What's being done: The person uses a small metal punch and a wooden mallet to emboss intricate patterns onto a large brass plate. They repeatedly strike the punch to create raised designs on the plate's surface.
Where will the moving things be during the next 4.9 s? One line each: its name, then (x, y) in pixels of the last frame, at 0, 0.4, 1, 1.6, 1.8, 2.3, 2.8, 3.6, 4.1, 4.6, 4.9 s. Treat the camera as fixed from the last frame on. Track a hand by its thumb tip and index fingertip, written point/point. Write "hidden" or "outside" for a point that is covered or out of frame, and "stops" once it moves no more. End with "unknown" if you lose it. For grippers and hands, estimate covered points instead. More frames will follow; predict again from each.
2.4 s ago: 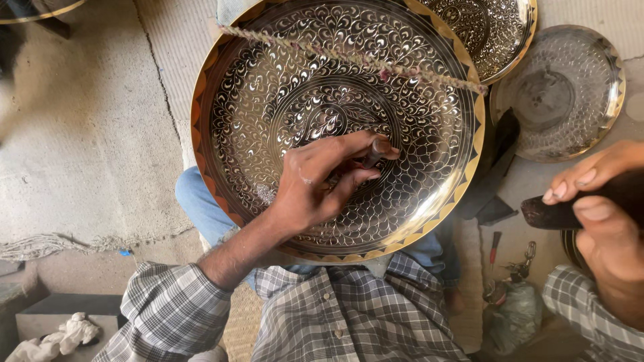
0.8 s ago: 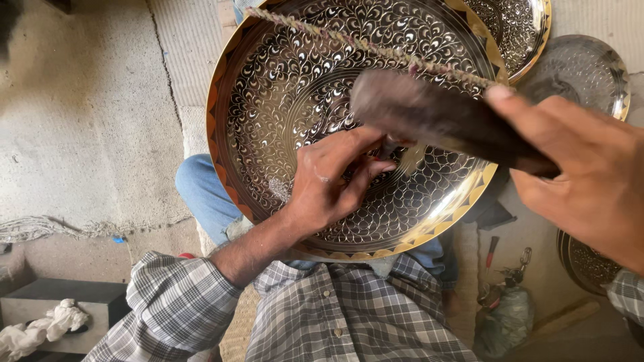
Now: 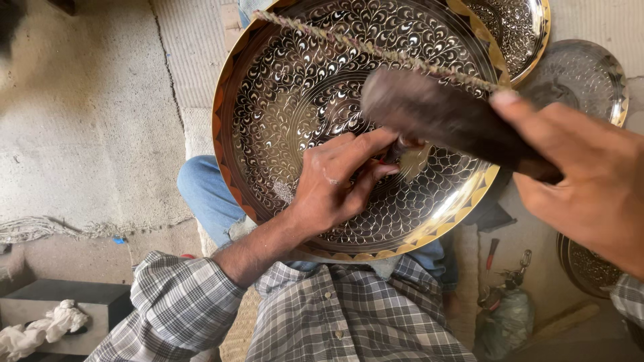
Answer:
small metal punch: (394, 152) (394, 153) (403, 153) (396, 109) (396, 113) (388, 137) (387, 148) (385, 145) (392, 137) (391, 147) (407, 120)
dark wooden mallet: (458, 123) (456, 127) (557, 92) (562, 213) (509, 178) (633, 186) (449, 122) (435, 119) (508, 71) (439, 122) (528, 97)
left hand: (386, 164)/(394, 134) (385, 165)/(395, 139) (385, 173)/(396, 137) (398, 140)/(405, 97) (401, 144)/(407, 96) (391, 160)/(391, 120) (389, 163)/(390, 128) (390, 156)/(390, 127) (387, 162)/(387, 125) (392, 158)/(395, 127) (406, 146)/(422, 103)
right hand: (513, 162)/(495, 91) (516, 168)/(505, 94) (520, 182)/(558, 92) (461, 222)/(514, 203) (440, 225)/(470, 201) (556, 197)/(576, 199) (542, 175)/(564, 134) (508, 152)/(481, 89) (520, 148)/(553, 46) (520, 161)/(487, 100) (536, 166)/(593, 91)

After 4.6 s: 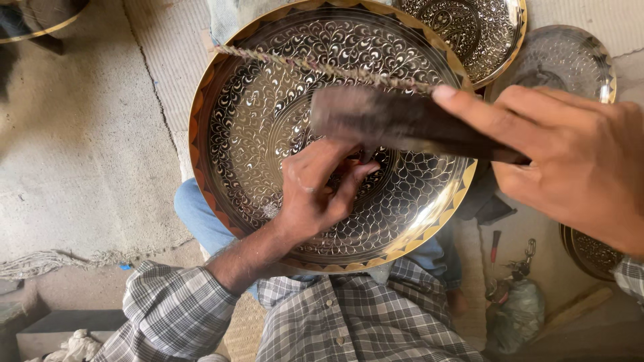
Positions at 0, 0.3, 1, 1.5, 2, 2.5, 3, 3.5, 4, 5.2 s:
small metal punch: (368, 153) (377, 127) (405, 134) (402, 130) (406, 127) (406, 131) (409, 119) (429, 140) (428, 129) (429, 129)
dark wooden mallet: (415, 123) (494, 92) (478, 113) (498, 84) (474, 99) (497, 90) (487, 119) (622, 190) (508, 109) (508, 111)
left hand: (371, 163)/(369, 134) (380, 152)/(387, 110) (394, 160)/(413, 119) (391, 152)/(405, 110) (391, 152)/(404, 110) (391, 153)/(407, 113) (401, 150)/(416, 109) (403, 160)/(439, 121) (410, 153)/(436, 112) (411, 149)/(438, 110)
right hand: (499, 153)/(456, 98) (514, 157)/(551, 81) (502, 169)/(538, 108) (507, 159)/(554, 69) (509, 159)/(530, 84) (512, 165)/(549, 75) (508, 174)/(542, 106) (555, 188)/(625, 143) (514, 174)/(586, 103) (518, 174)/(570, 99)

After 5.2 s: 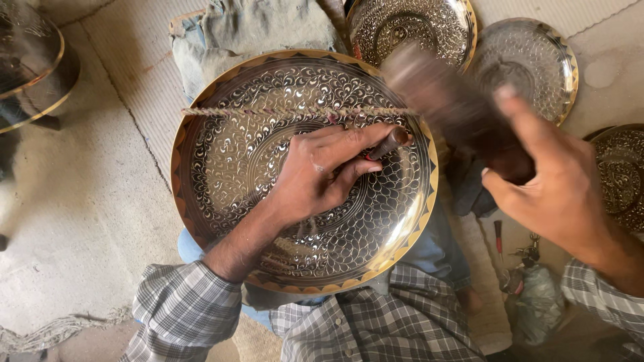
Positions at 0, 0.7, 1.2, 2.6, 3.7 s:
small metal punch: (388, 144) (392, 146) (390, 144) (417, 200) (422, 199)
dark wooden mallet: (458, 113) (474, 112) (504, 224) (569, 272) (539, 216)
left hand: (377, 164)/(391, 126) (377, 169)/(391, 132) (383, 165)/(405, 132) (396, 205)/(437, 193) (400, 207)/(448, 194)
right hand: (485, 168)/(505, 95) (491, 170)/(514, 97) (429, 233)/(478, 202) (465, 238)/(558, 247) (471, 231)/(513, 214)

